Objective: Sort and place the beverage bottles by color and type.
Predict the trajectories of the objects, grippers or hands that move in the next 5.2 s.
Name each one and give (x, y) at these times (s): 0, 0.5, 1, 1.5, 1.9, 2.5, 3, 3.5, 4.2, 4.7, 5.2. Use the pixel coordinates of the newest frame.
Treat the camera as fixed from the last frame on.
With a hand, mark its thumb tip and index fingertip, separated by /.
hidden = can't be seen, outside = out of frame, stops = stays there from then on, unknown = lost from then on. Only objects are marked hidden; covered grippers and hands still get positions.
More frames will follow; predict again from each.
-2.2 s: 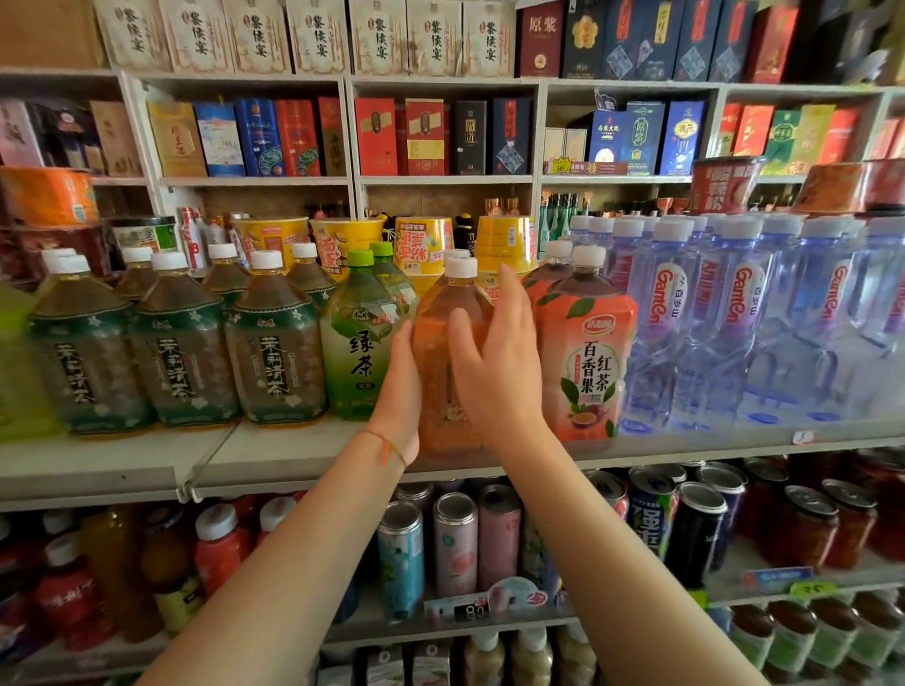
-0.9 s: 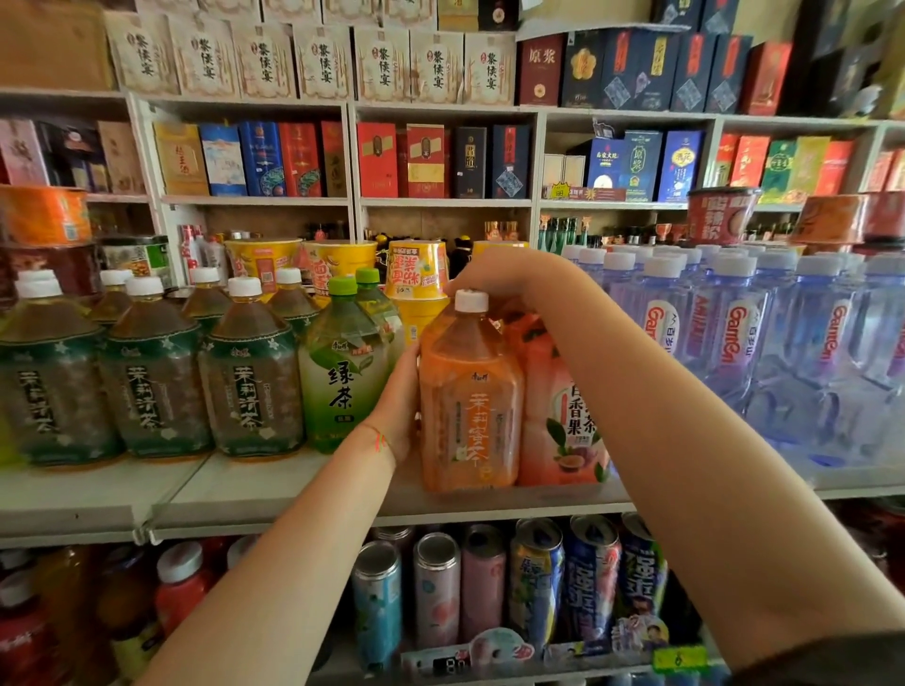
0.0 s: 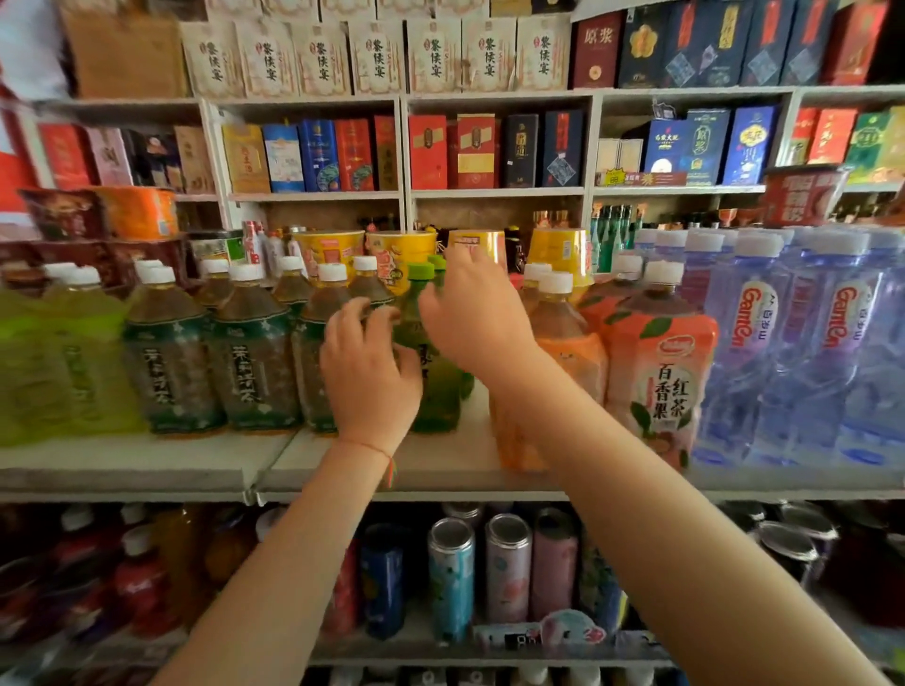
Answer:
green tea bottle with green cap: (430, 361) (420, 358) (427, 344) (437, 350) (441, 347) (443, 344) (441, 347) (435, 368) (418, 377) (449, 377) (463, 376)
green tea bottle with green cap: (443, 302) (443, 302) (443, 302) (436, 291) hidden hidden hidden hidden hidden hidden (435, 327)
left hand: (400, 342)/(394, 319) (380, 368)/(370, 324) (414, 341)/(409, 308) (398, 309)/(427, 326) (405, 306)/(430, 322) (401, 306)/(424, 321) (410, 302)/(425, 313) (393, 312)/(422, 338) (369, 338)/(423, 350) (403, 348)/(432, 351) (377, 361)/(396, 372)
right hand: (434, 280)/(442, 275) (374, 307)/(445, 279) (453, 298)/(467, 320) (482, 322)/(470, 340) (482, 316)/(475, 329) (469, 306)/(456, 332) (470, 306)/(450, 331) (455, 318)/(444, 348) (413, 341)/(466, 303) (406, 344)/(428, 315) (395, 357)/(409, 310)

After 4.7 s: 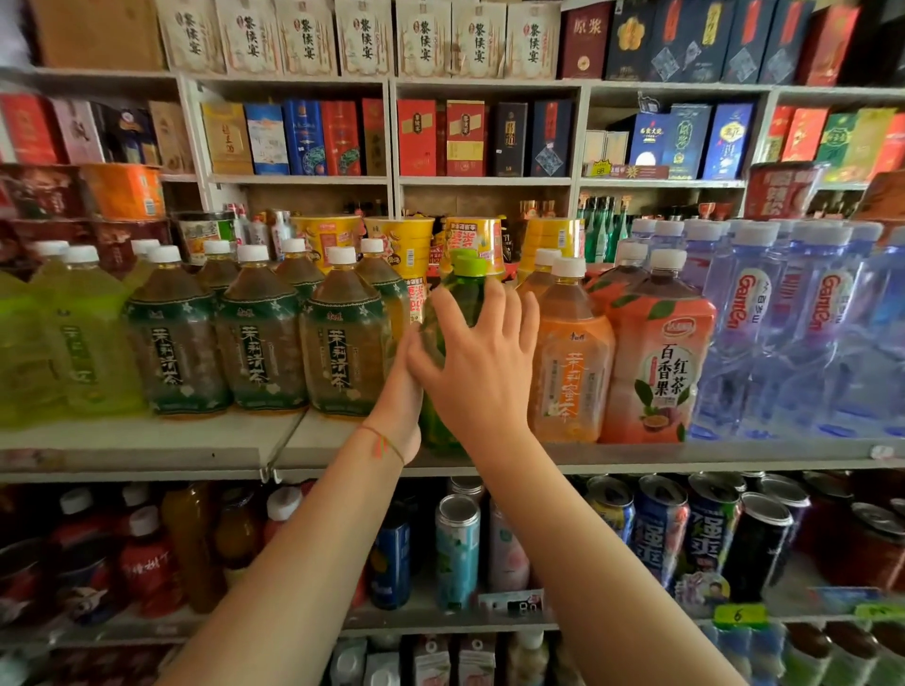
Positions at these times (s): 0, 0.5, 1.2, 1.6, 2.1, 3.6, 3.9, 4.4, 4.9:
dark green jasmine tea bottle: (345, 342) (345, 342) (347, 333) (363, 340) (384, 333) (361, 352) (357, 360) (347, 365) (349, 366)
dark green jasmine tea bottle: (385, 290) (385, 290) (385, 290) (385, 290) (379, 286) (361, 292) (355, 296) (383, 290) (345, 291)
left hand: (419, 331)/(444, 335) (396, 344)/(411, 355) (265, 358)/(280, 349) (317, 307)/(336, 312) (324, 298)/(349, 309) (308, 301)/(348, 315) (300, 308)/(347, 320) (290, 317)/(349, 331) (295, 316)/(347, 328)
right hand: (427, 327)/(446, 299) (419, 339)/(432, 293) (302, 355)/(394, 292) (390, 303)/(404, 319) (424, 300)/(422, 313) (396, 308)/(371, 331) (391, 318)/(374, 350) (388, 299)/(389, 322) (377, 277)/(385, 319)

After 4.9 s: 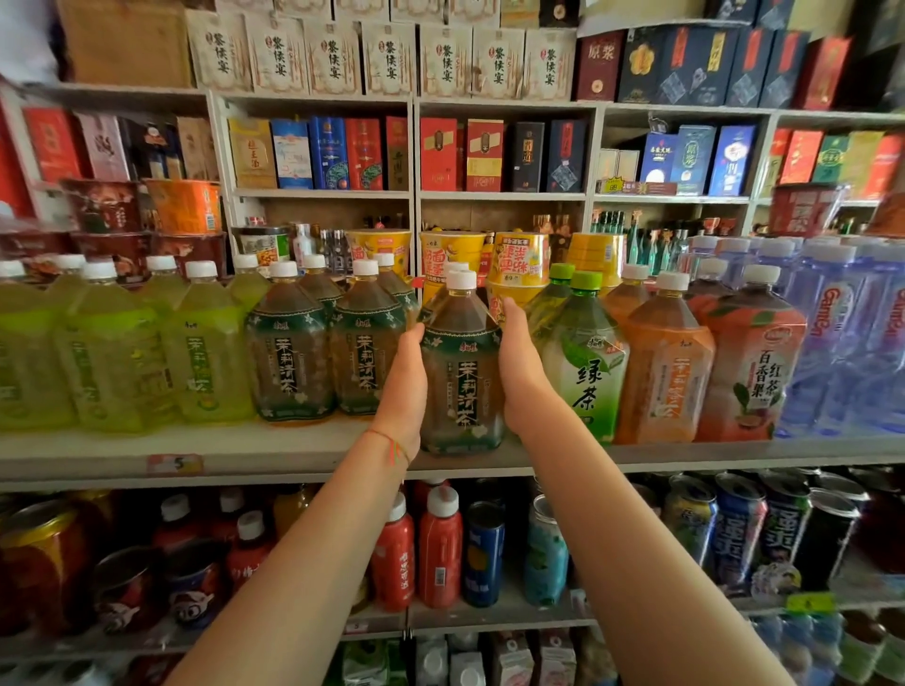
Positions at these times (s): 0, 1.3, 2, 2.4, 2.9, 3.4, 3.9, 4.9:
dark green jasmine tea bottle: (461, 372) (463, 369) (486, 372) (490, 372) stops
dark green jasmine tea bottle: (444, 303) (441, 310) (462, 311) stops
dark green jasmine tea bottle: (366, 344) (366, 344) (366, 344) (366, 344) (366, 344) (369, 332) (388, 341) (392, 339)
dark green jasmine tea bottle: (396, 297) (396, 297) (396, 297) (396, 297) (396, 297) (396, 297) (396, 297) (379, 288)
left hand: (419, 326)/(460, 337) (483, 369)/(450, 333) (510, 407)/(461, 350) (438, 305)/(473, 322) (371, 338)/(383, 331) (341, 349)/(344, 338) (355, 317)/(364, 332) (350, 301)/(383, 321)
right hand: (504, 290)/(481, 329) (454, 283)/(466, 283) (456, 234)/(461, 260) (461, 273)/(458, 282) (397, 305)/(402, 284) (338, 365)/(424, 303) (421, 317)/(412, 337) (432, 322)/(422, 336)

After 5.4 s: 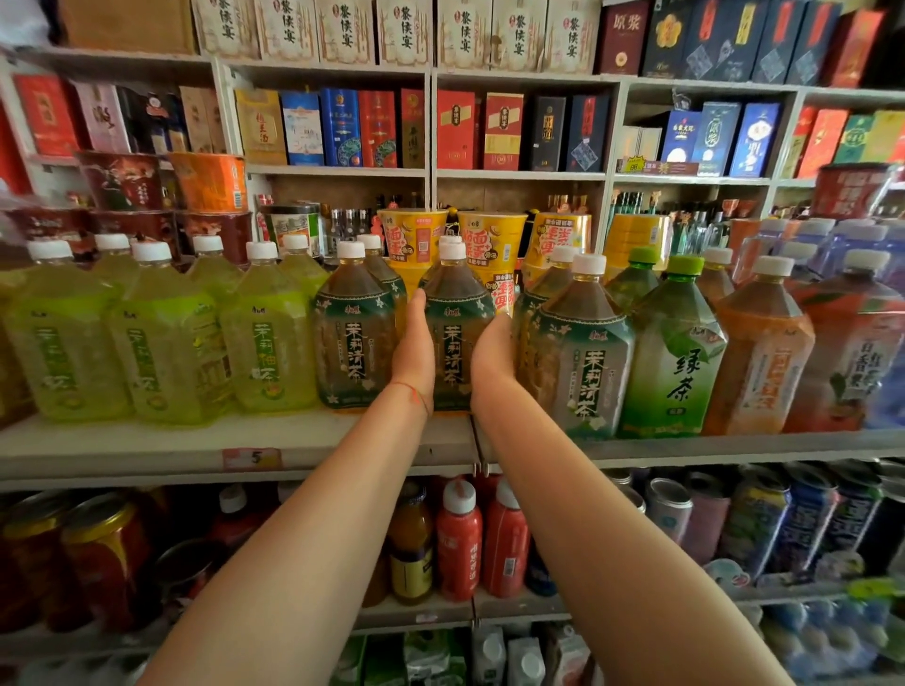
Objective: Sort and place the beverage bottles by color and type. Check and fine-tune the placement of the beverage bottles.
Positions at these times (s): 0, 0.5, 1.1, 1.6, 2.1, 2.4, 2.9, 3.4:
dark green jasmine tea bottle: (454, 335) (450, 359) (447, 361) (494, 357) stops
dark green jasmine tea bottle: (437, 276) (431, 286) (465, 280) (496, 275) (461, 297) stops
dark green jasmine tea bottle: (353, 334) (353, 334) (353, 334) (353, 334) (353, 334) (370, 333) (392, 332) (386, 337)
dark green jasmine tea bottle: (382, 280) (382, 280) (382, 280) (382, 280) (382, 280) (382, 280) (366, 275) (360, 279)
left hand: (421, 286)/(436, 305) (423, 312)/(454, 335) (408, 301)/(452, 313) (449, 301)/(478, 304) (320, 344)/(322, 318) (342, 311)/(351, 323) (330, 293)/(377, 307) (331, 292)/(378, 309)
right hand: (505, 318)/(490, 327) (505, 338)/(466, 359) (449, 360)/(476, 289) (468, 356)/(472, 301) (352, 362)/(391, 302) (386, 310)/(400, 323) (435, 299)/(439, 318) (428, 318)/(419, 329)

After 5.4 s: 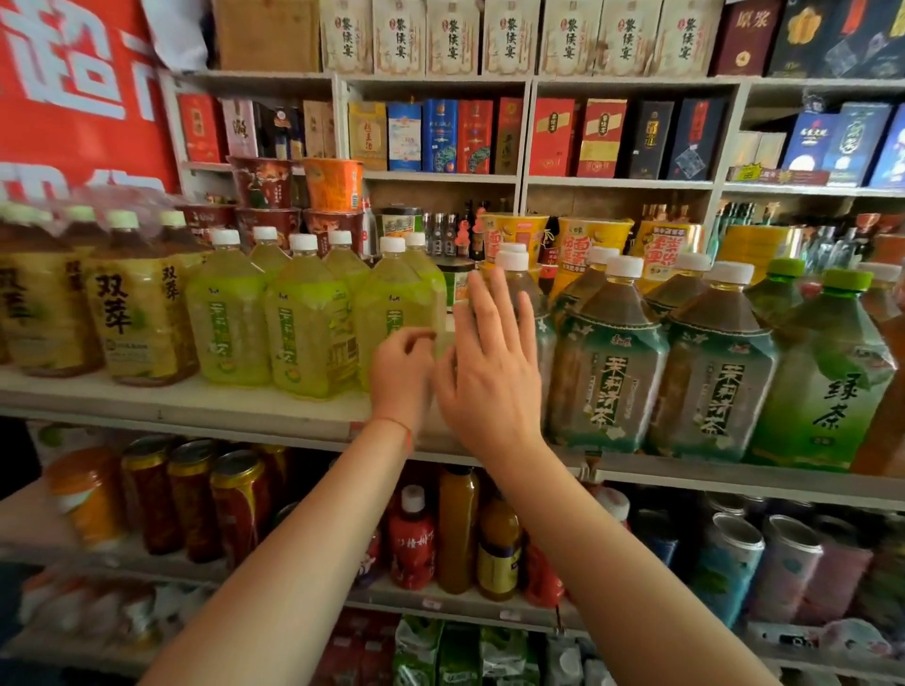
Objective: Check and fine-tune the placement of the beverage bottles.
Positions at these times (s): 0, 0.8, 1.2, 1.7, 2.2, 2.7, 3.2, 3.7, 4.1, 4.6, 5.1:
yellow-green pomelo tea bottle: (394, 314) (412, 323) (415, 323) (407, 324) (411, 325) (408, 322) (400, 338) (391, 346) (362, 348) (407, 345) (413, 347)
yellow-green pomelo tea bottle: (426, 279) (393, 272) (397, 269) (392, 270) (396, 270) (391, 266) (382, 273) (375, 280) (349, 278) (390, 275) (367, 290)
left hand: (428, 342)/(436, 334) (373, 289)/(393, 297) (367, 278)/(408, 290) (363, 276)/(407, 291) (366, 284)/(408, 297) (363, 280)/(402, 290) (346, 289)/(391, 307) (334, 307)/(390, 318) (333, 298)/(382, 315) (383, 310)/(420, 324) (267, 312)/(268, 306)
right hand: (453, 337)/(468, 295) (451, 305)/(444, 322) (456, 310)/(444, 327) (449, 310)/(432, 321) (454, 302)/(462, 320) (448, 305)/(428, 315) (443, 327)/(440, 344) (442, 351)/(435, 359) (368, 303)/(414, 257) (376, 305)/(395, 288) (297, 304)/(320, 276)

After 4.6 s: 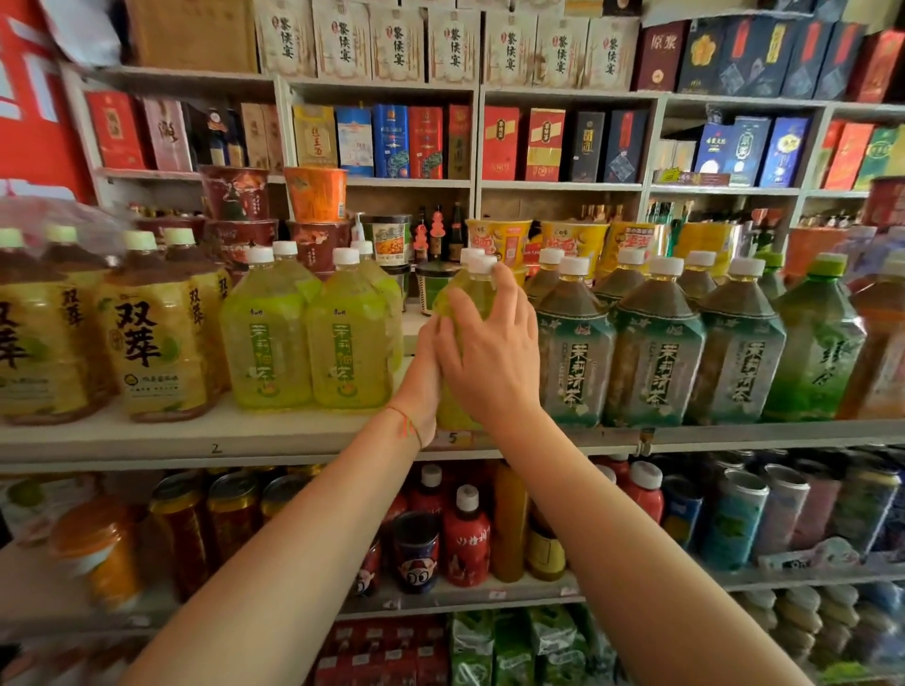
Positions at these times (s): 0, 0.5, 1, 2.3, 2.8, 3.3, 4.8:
yellow-green pomelo tea bottle: (348, 337) (348, 337) (371, 335) (372, 349) (374, 356) (389, 349) (417, 357)
yellow-green pomelo tea bottle: (379, 287) (379, 287) (348, 285) (352, 291) (360, 287) hidden (381, 315)
yellow-green pomelo tea bottle: (266, 337) (266, 337) (266, 337) (266, 337) (266, 337) (266, 337) (294, 335)
left hand: (451, 319)/(474, 329) (325, 329)/(317, 323) (315, 293)/(354, 308) (319, 317)/(363, 324) (319, 318)/(368, 330) (363, 328)/(368, 317) (262, 295)/(293, 311)
right hand: (452, 315)/(460, 297) (361, 319)/(376, 289) (409, 299)/(398, 317) unknown

